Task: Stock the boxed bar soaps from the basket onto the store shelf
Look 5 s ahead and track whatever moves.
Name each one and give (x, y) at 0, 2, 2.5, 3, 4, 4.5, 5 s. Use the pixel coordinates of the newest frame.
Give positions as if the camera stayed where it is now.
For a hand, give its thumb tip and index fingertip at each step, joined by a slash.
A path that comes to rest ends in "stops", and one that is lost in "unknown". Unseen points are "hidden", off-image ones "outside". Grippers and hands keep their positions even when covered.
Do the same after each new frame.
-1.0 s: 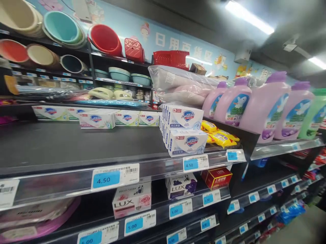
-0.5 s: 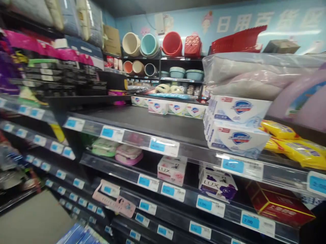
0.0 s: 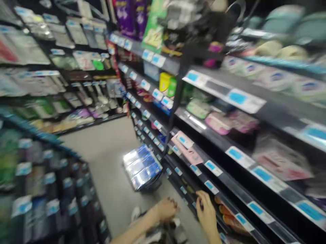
blue mosquito coil box: (152, 169) hidden (149, 152) (133, 137) (121, 127) (130, 129) (117, 131)

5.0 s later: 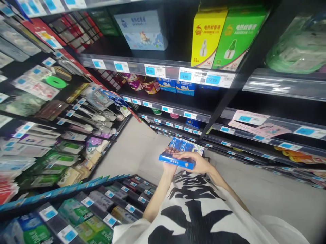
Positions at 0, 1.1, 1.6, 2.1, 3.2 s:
blue mosquito coil box: (177, 161) (226, 161) (215, 163) (185, 146) (212, 87)
left hand: (167, 147)/(168, 151) (220, 161)/(224, 156) (208, 151)/(207, 157) (176, 142)/(179, 142) (157, 157)/(161, 160)

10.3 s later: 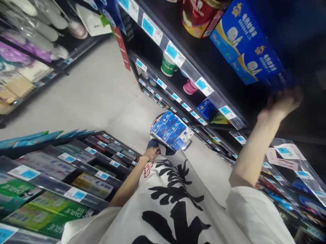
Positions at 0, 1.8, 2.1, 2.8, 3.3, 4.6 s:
blue mosquito coil box: (178, 142) hidden (168, 141) (169, 140) (167, 140) (165, 148)
left hand: (159, 152)/(160, 149) (157, 141)/(157, 142) (167, 132)/(167, 131) (166, 137)/(162, 127) (163, 130)/(161, 125) (161, 132)/(166, 124)

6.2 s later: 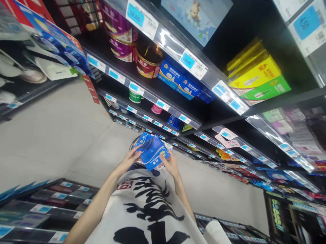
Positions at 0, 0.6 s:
blue mosquito coil box: (152, 152) (185, 120)
left hand: (143, 151)/(143, 145) (134, 145)/(140, 142)
right hand: (159, 155)/(161, 152) (191, 127)/(190, 127)

